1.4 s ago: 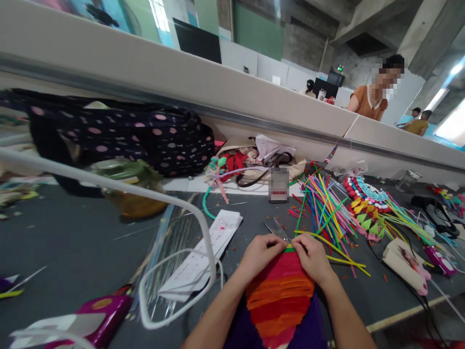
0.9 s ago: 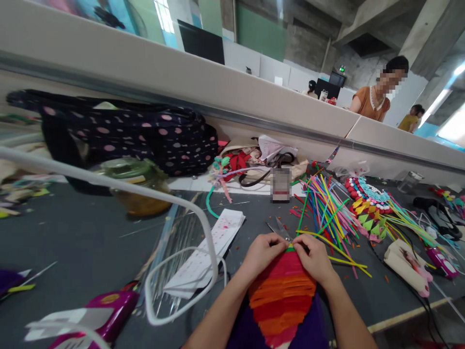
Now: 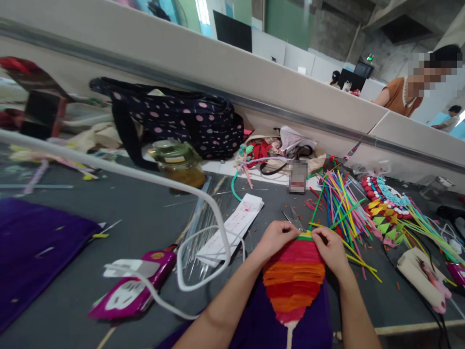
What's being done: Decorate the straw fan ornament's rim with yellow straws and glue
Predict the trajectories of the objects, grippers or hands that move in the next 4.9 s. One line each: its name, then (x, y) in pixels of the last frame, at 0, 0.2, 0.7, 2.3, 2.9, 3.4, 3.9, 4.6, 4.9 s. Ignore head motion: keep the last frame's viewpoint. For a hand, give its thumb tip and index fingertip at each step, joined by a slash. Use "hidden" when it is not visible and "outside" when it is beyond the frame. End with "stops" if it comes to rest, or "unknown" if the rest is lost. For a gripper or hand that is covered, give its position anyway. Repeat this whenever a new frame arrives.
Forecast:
red and orange straw fan ornament: (294, 279) (294, 277) (295, 272) (294, 258) (296, 252) (294, 255) (292, 256) (292, 261) (292, 261)
long bendy yellow straw: (310, 234) (310, 233) (322, 234) (326, 249) (328, 242) (327, 242) (326, 241) (329, 237) (328, 236)
left hand: (299, 231)/(299, 239) (297, 230)/(297, 237) (295, 228)/(295, 236) (290, 223)/(288, 224) (292, 220)/(291, 221) (297, 218)/(295, 221) (296, 218)/(295, 222) (296, 221)/(295, 227) (295, 221)/(295, 228)
right hand: (315, 235)/(310, 237) (318, 233)/(314, 236) (322, 233)/(316, 235) (322, 264)/(323, 245) (321, 268)/(325, 247) (316, 278)/(325, 257) (316, 279)/(318, 260) (338, 231)/(334, 231) (335, 231)/(333, 233)

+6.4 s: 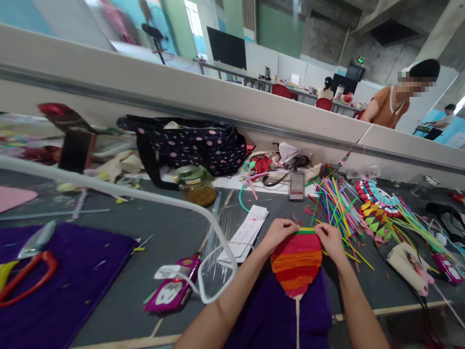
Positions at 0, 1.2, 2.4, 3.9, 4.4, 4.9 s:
red and orange straw fan ornament: (296, 263) (292, 260) (291, 258) (292, 267) stops
long bendy yellow straw: (312, 230) (326, 238) (326, 237) (314, 233) (311, 233) (304, 232)
pink hot glue gun: (420, 269) (424, 271) (423, 273) (332, 247) (314, 253) (320, 239)
left hand: (299, 227)/(300, 232) (295, 229)/(293, 231) (292, 231)/(291, 230) stops
right hand: (317, 228)/(313, 232) (431, 268)/(431, 276) (421, 274)/(423, 275) (320, 247)/(319, 242) (305, 256)/(304, 254) (309, 238)/(310, 232)

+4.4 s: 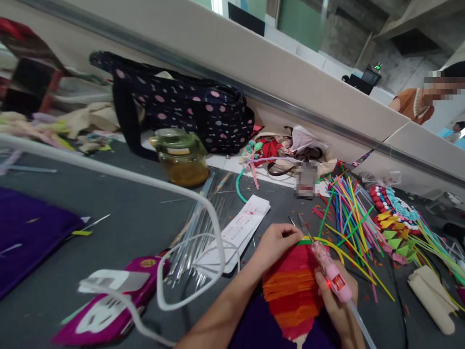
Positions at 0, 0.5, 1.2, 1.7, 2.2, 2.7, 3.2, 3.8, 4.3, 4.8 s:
red and orange straw fan ornament: (293, 288) (298, 288) (299, 289) (299, 290) (302, 290) (305, 293) (305, 294) (303, 294) (301, 296) (298, 294)
long bendy yellow straw: (327, 242) (318, 240) (316, 240) (318, 241) (322, 242) (325, 245) (325, 245) (330, 244) stops
pink hot glue gun: (331, 271) (340, 253) (336, 248) (339, 247) (350, 245) (347, 253) (348, 259) (354, 248) (358, 248) (340, 291)
left hand: (301, 235)/(303, 240) (301, 236)/(304, 241) (305, 243)/(307, 243) (308, 244)/(307, 244) (307, 240)/(306, 238) (312, 240)/(312, 248) (311, 244)/(312, 249) (306, 246)/(309, 248) (306, 253)/(309, 253) (308, 252)/(311, 254)
right hand: (320, 275)/(317, 271) (327, 251)/(327, 242) (327, 244)/(329, 239) (330, 242)/(329, 239) (332, 246)/(333, 241) (331, 250)/(333, 247) (335, 254)/(334, 250) (340, 244)/(343, 242) (342, 245)/(345, 238) (320, 294)/(320, 292)

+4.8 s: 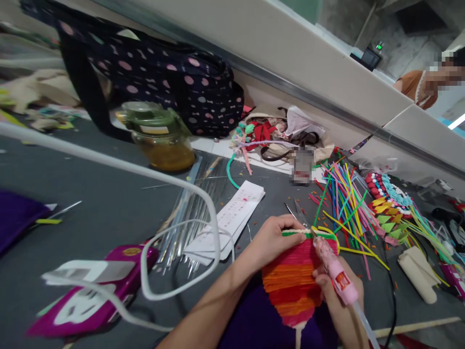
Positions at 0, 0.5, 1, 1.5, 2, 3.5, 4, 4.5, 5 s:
pink hot glue gun: (336, 273) (334, 275) (334, 275) (336, 275) (334, 275) (338, 277) (353, 265) (346, 269) (346, 272)
right hand: (317, 277)/(316, 274) (314, 279)/(316, 284) (314, 278)/(316, 283) (315, 278)/(317, 284) (315, 278)/(316, 271) (320, 279)/(317, 277) (349, 288)/(331, 276) (333, 288)/(330, 276) (331, 292)/(330, 279)

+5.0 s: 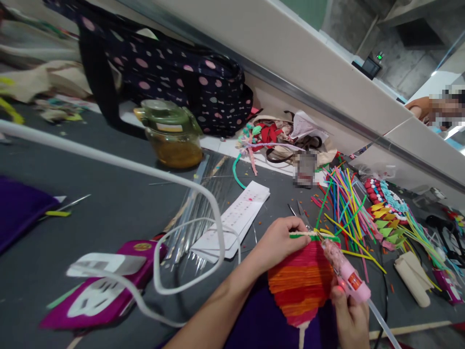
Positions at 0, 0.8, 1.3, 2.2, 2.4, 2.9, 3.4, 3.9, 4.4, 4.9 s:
long bendy yellow straw: (327, 232) (327, 231) (327, 231) (330, 231) (330, 231) (331, 232) (333, 232) (334, 232) stops

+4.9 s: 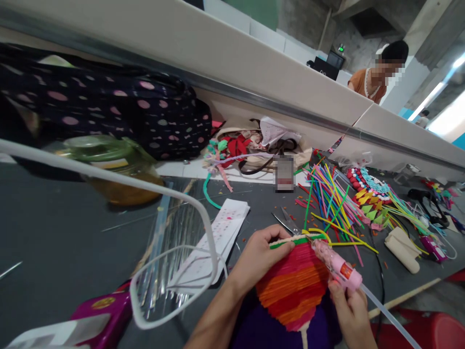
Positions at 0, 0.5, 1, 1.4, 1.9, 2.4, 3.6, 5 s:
pink hot glue gun: (338, 266) (341, 265) (343, 265) (344, 265) (345, 265) (350, 265) (351, 266) (354, 265)
right hand: (331, 288)/(329, 277) (335, 287)/(333, 277) (336, 286)/(333, 281) (338, 286)/(335, 279) (339, 286)/(336, 283) (343, 284)/(338, 282) (344, 287)/(339, 282) (348, 285)/(342, 273)

